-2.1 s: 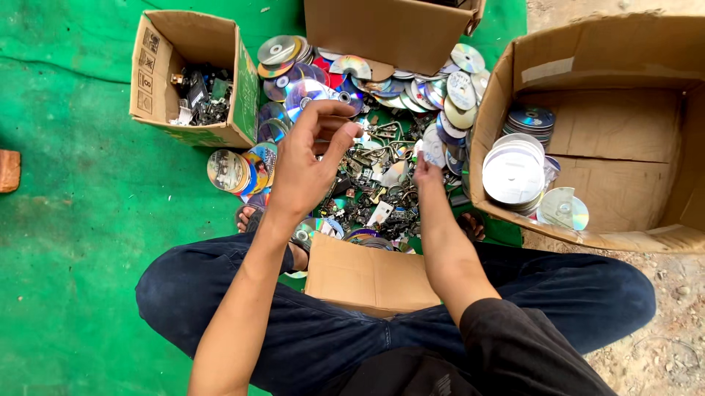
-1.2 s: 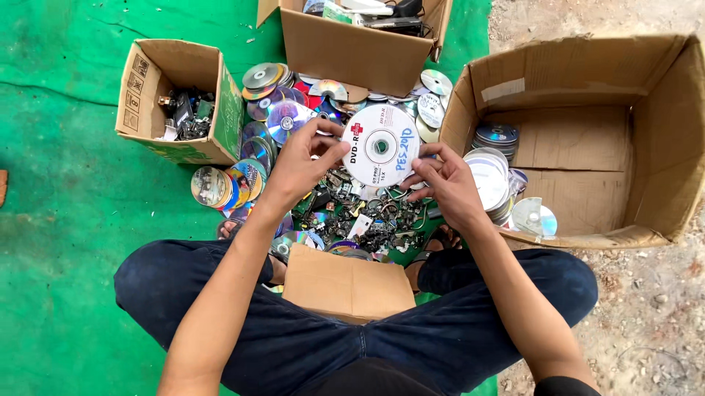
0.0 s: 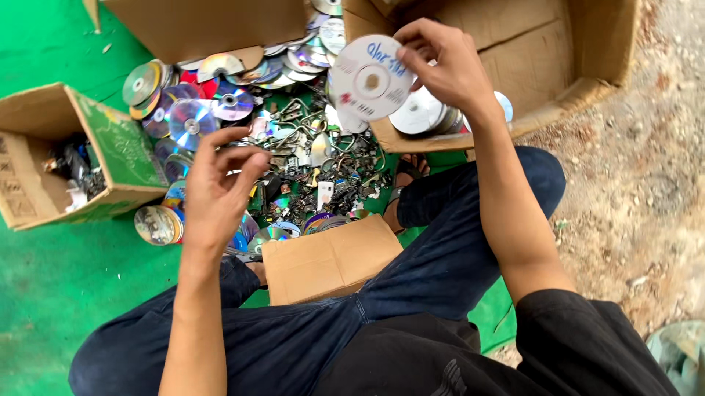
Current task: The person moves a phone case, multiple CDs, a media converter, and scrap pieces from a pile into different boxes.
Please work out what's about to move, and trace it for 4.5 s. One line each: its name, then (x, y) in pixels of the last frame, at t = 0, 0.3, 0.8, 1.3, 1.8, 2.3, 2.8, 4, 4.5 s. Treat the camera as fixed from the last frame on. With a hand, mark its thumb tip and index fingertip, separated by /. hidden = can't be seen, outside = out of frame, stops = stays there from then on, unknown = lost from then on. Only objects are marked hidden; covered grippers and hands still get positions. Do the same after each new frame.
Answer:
white DVD-R with blue handwriting: (371, 79) (422, 90) (406, 92) (406, 92) (406, 92) (406, 92) (406, 92) hidden hidden
white DVD with purple PRO logo: (351, 117) (351, 117) (351, 117) (339, 114) (211, 127) (239, 129) (239, 118) (414, 88) (415, 86)
left hand: (263, 155)/(247, 133) (251, 141)/(236, 124) (215, 138)/(198, 116) (202, 139)/(187, 117) (159, 133)/(143, 118) (199, 138)/(195, 122) (203, 144)/(186, 133) (231, 117)/(215, 99) (192, 127)/(178, 110)
right hand: (401, 54)/(398, 49) (447, 78)/(443, 66) (318, 147)/(315, 153) (339, 127)/(334, 128) (262, 106)/(261, 109) (295, 106)/(288, 92) (294, 110)/(296, 84) (434, 89)/(445, 70) (338, 135)/(340, 135)

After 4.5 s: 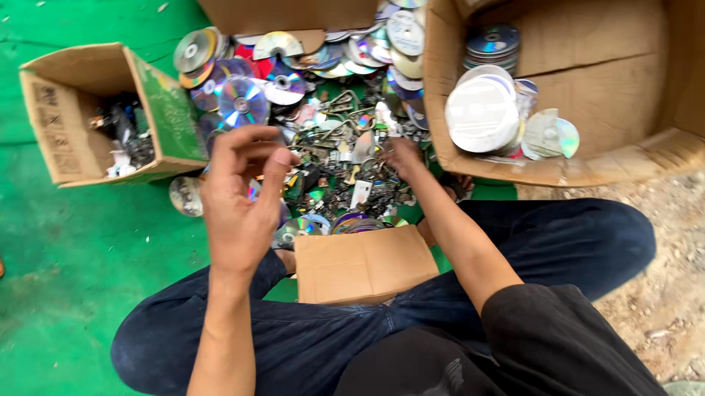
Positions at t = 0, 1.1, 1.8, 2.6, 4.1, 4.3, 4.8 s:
white DVD with red PRO logo: hidden (343, 138) (349, 111) (375, 116) (485, 92) stops
silver disc with black handwriting: hidden (399, 133) (399, 133) (399, 133) (390, 118) (331, 90) (327, 144)
left hand: (284, 149)/(272, 128) (253, 158)/(244, 136) (300, 163)/(277, 132) (318, 173)/(308, 162) (280, 142)/(244, 110) (258, 129)/(221, 106) (297, 153)/(280, 131)
right hand: (386, 140)/(387, 140) (344, 148)/(343, 153) (392, 128)/(387, 142) (440, 129)/(449, 119) (391, 132)/(393, 137) (351, 112)/(360, 117) (373, 139)/(369, 107)

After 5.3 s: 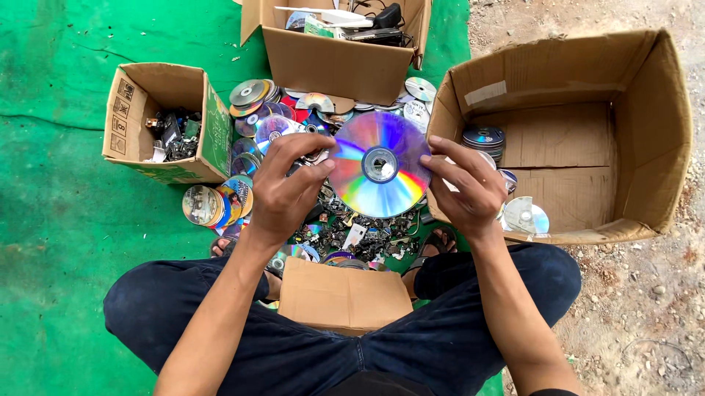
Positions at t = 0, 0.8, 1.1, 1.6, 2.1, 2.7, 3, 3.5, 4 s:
silver disc with black handwriting: (379, 165) (474, 186) (467, 182) stops
colorful disc with yellow lettering: hidden hidden hidden (400, 160) (394, 166) (333, 135) (343, 147) (375, 152) (475, 168)
left hand: (330, 157)/(336, 167) (372, 154)/(362, 132) (366, 149)/(355, 121) (332, 147)/(322, 121) (336, 145)/(325, 119) (302, 137)/(287, 117) (321, 149)/(311, 131) (333, 156)/(337, 151) (354, 153)/(341, 132)
right hand: (431, 157)/(422, 163) (502, 186)/(511, 180) (412, 183)/(411, 184) (393, 170)/(392, 169) (392, 176)/(392, 176) (364, 146)/(365, 150) (387, 152)/(390, 140) (423, 151)/(428, 146) (494, 165)/(497, 161)

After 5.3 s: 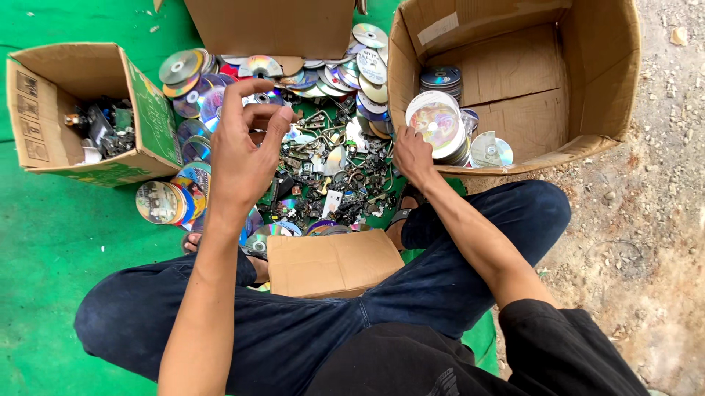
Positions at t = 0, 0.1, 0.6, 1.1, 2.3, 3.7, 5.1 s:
white disc with dark logo: hidden hidden hidden hidden (372, 129) (341, 111) (470, 110)
left hand: (288, 108)/(271, 85) (286, 108)/(269, 85) (285, 91)/(270, 71) (278, 93)/(262, 74) (279, 98)/(266, 84) (299, 119)/(295, 107) (296, 94)/(287, 84)
right hand: (402, 145)/(405, 136) (403, 144)/(407, 137) (417, 154)/(419, 144) (402, 151)/(413, 127) (371, 138)/(370, 138) (376, 111)/(375, 102) (500, 107)/(508, 99)

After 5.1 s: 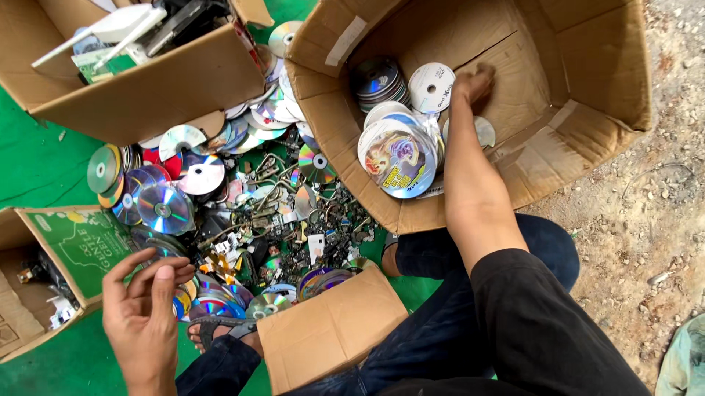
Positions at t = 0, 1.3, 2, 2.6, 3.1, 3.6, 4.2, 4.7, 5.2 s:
pale blue disc with skyline print: (318, 162) (252, 203) (276, 261) (435, 41) (422, 89) stops
white disc with grey dot pattern: hidden hidden hidden hidden hidden hidden (300, 138) (253, 177) (276, 223)
left hand: (164, 267)/(150, 254) (176, 322)/(152, 298) (186, 395)/outside (197, 323)/(171, 302) (194, 271)/(174, 254) (149, 336)/(131, 311) (92, 382)/(70, 351) (160, 311)/(143, 286) (156, 393)/outside
right hand: (469, 72)/(476, 58) (252, 267)/(250, 232) (293, 306)/(289, 331) (458, 50)/(463, 48) (433, 20)/(446, 5) (288, 159)/(292, 150) (285, 169)/(285, 164) (265, 235)/(269, 230) (282, 309)/(280, 325)

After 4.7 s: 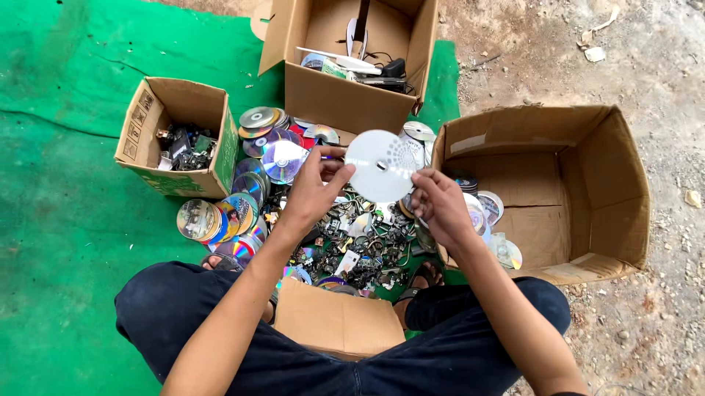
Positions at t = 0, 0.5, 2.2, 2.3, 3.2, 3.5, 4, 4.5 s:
white disc with grey dot pattern: (381, 166) (397, 188) (494, 206) stops
blue cartoon picture disc: hidden hidden hidden hidden hidden hidden (394, 217) (400, 187)
left hand: (350, 165)/(337, 152) (368, 178)/(377, 181) (383, 173)/(378, 167) (386, 173)/(380, 166) (365, 169)/(363, 166) (368, 167)/(366, 160) (359, 165)/(359, 160) (371, 184)/(356, 171)
right hand: (413, 176)/(414, 177) (443, 190)/(449, 190) unknown

